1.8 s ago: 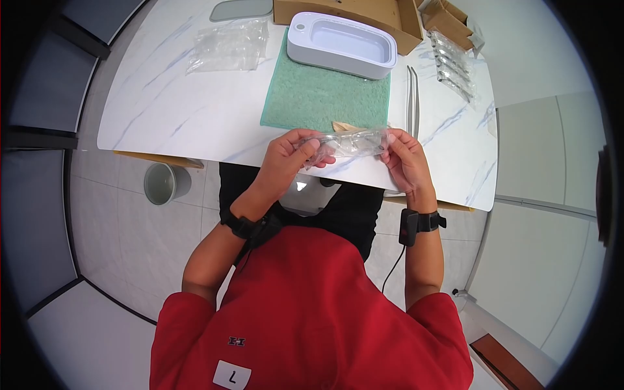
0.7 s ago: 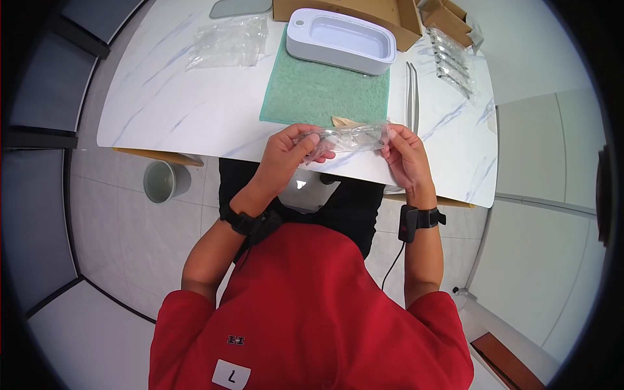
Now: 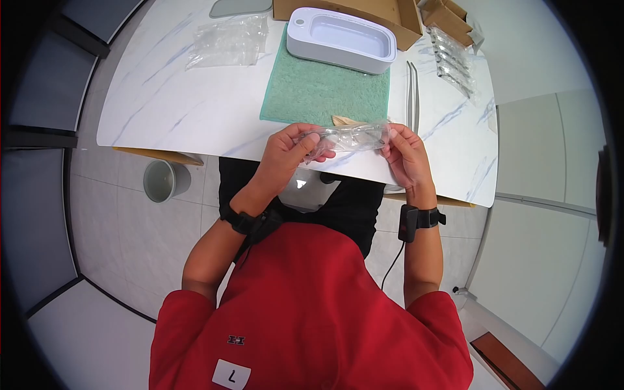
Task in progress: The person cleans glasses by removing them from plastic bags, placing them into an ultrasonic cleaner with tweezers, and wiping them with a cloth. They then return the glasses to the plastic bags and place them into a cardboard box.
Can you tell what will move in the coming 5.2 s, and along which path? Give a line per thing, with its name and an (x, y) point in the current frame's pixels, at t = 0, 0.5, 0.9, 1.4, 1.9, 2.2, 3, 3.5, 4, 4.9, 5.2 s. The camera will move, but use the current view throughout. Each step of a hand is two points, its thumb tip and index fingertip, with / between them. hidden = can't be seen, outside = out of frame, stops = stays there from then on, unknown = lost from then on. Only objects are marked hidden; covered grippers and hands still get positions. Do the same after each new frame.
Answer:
right hand: (392, 131)/(384, 127) (392, 131)/(384, 127) (392, 131)/(384, 128) (393, 131)/(385, 129) (395, 132)/(387, 129) (394, 132)/(386, 129) (393, 131)/(383, 128) (431, 129)/(423, 120) (410, 139)/(408, 125) (387, 133)/(392, 114) (386, 135)/(389, 131)

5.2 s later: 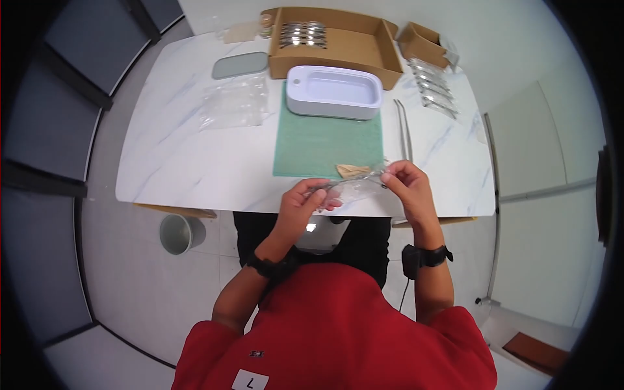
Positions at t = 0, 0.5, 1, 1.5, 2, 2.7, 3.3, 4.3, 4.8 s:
thin-framed glasses: (351, 182) (354, 180) (347, 183) (353, 185) (355, 184) (352, 186) (351, 182) (369, 174) (351, 166)
clear plastic bag: (354, 186) (354, 184) (349, 188) (353, 189) (356, 189) (356, 190) (341, 189) (234, 117) (231, 118)
left hand: (321, 191)/(328, 182) (317, 189)/(328, 181) (319, 194)/(328, 182) (316, 189)/(327, 181) (317, 190)/(326, 180) (324, 196)/(332, 187) (300, 190)/(308, 183) (202, 118)/(199, 119) (218, 131)/(215, 112)
right hand: (383, 176)/(386, 172) (383, 172)/(388, 171) (380, 175)/(388, 174) (385, 174)/(392, 176) (395, 180)/(390, 175) (386, 187)/(387, 173) (382, 182)/(380, 172) (403, 165)/(397, 157) (389, 164)/(383, 159)

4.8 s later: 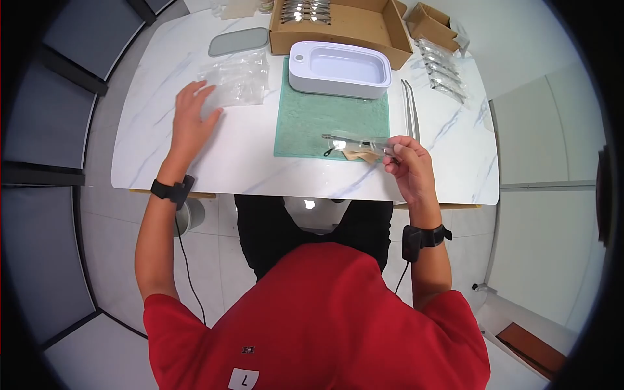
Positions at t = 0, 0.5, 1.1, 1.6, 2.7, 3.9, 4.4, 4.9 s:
thin-framed glasses: (358, 147) (356, 55) (302, 17) (305, 23) stops
thin-framed glasses: (448, 91) (448, 91) (448, 91) (448, 91) (448, 91) (395, 137) (385, 142) (373, 153)
clear plastic bag: (449, 92) (449, 92) (449, 92) (449, 92) (449, 92) (396, 140) (389, 144) (377, 155)
left hand: (216, 110)/(213, 90) (225, 155)/(219, 129) (228, 162)/(215, 146) (226, 162)/(216, 150) (229, 161)/(226, 152) (363, 143)/(367, 136) (357, 149)/(359, 138) (332, 172)/(333, 160)
right hand: (397, 146)/(391, 141) (405, 61)/(402, 64) (324, 15)/(327, 15) (329, 17)/(332, 17) (468, 95)/(469, 97) (447, 141)/(440, 136) (420, 152)/(416, 144) (412, 150)/(413, 147)

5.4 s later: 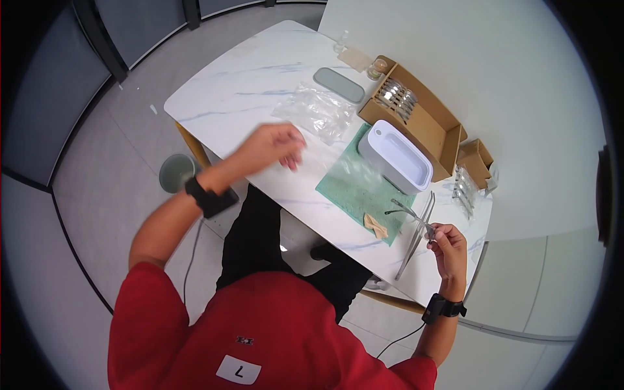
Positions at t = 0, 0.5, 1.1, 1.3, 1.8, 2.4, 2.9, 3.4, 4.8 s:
thin-framed glasses: (411, 216) (411, 223) (446, 141) (440, 124) (431, 124) (434, 120) stops
clear plastic bag: (341, 168) (303, 134) stops
thin-framed glasses: (463, 202) (463, 202) (463, 202) (463, 202) (463, 202) (463, 202) (463, 202) (470, 203) (406, 225)
clear plastic bag: (464, 203) (464, 203) (464, 203) (464, 203) (464, 203) (464, 203) (464, 203) (469, 206) (410, 229)
left hand: (299, 145)/(302, 147) (280, 114)/(277, 109) (288, 165)/(295, 140) (287, 165)/(294, 142) (284, 164)/(289, 149) (286, 161)/(287, 149) (286, 160)/(292, 151) (289, 162)/(293, 155) (378, 223)/(385, 215)
right hand: (437, 232)/(435, 233) (439, 233)/(437, 232) (466, 144)/(465, 149) (455, 128)/(455, 133) (449, 129)/(450, 131) (471, 123)/(473, 123) (481, 217)/(479, 223) (482, 216)/(484, 221) (450, 235)/(446, 229)

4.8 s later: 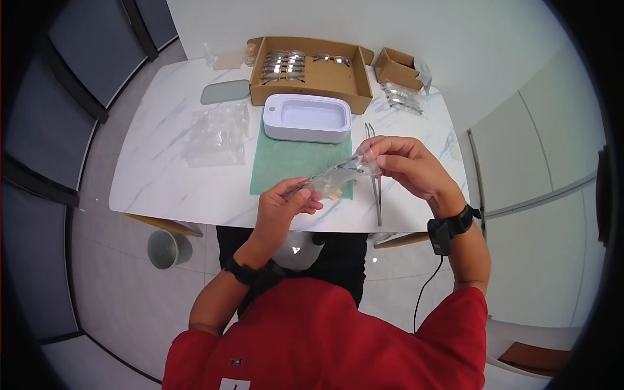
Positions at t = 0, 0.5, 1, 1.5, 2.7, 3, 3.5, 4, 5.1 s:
thin-framed glasses: (334, 175) (326, 185) (331, 192) (320, 193) (340, 174) (344, 171) (345, 66) (328, 64) (328, 59)
clear plastic bag: (339, 176) (330, 188) (336, 195) (323, 198) (213, 166) (210, 170) stops
left hand: (304, 191)/(309, 179) (313, 199)/(315, 187) (301, 210)/(304, 196) (290, 205)/(294, 202) (186, 171)/(188, 174) (187, 169)/(183, 171) (189, 187)/(172, 169) (190, 188)/(185, 176) (193, 187)/(191, 178)
right hand: (378, 158)/(370, 154) (364, 180)/(357, 174) (366, 180)/(368, 179) (361, 193)/(353, 187) (372, 172)/(369, 170) (376, 168)/(374, 167) (365, 68)/(369, 71) (346, 62)/(347, 62) (362, 49)/(361, 45)

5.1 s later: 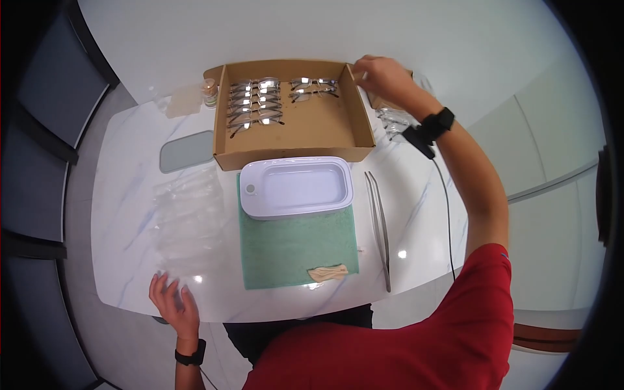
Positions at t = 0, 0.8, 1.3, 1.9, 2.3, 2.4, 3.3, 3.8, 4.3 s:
dark-framed glasses: (400, 136) (400, 136) (400, 136) (408, 137) (441, 153) (457, 163) (360, 332) (353, 331) (346, 324)
clear plastic bag: (401, 136) (401, 136) (401, 136) (410, 140) (443, 158) (460, 168) (370, 335) (363, 334) (354, 329)
left hand: (181, 290)/(177, 283) (178, 291)/(175, 285) (180, 290)/(177, 283) (182, 291)/(178, 284) (180, 295)/(175, 289) (184, 302)/(179, 295) (333, 322)/(332, 299) (331, 322)/(334, 305) (329, 317)/(330, 302)
right hand: (358, 78)/(356, 72) (319, 87)/(316, 86) (390, 47)/(396, 45) (424, 135)/(429, 138) (452, 141)/(453, 137) (462, 144)/(463, 140) (413, 301)/(418, 293) (401, 299)/(388, 303) (385, 304)/(379, 295)

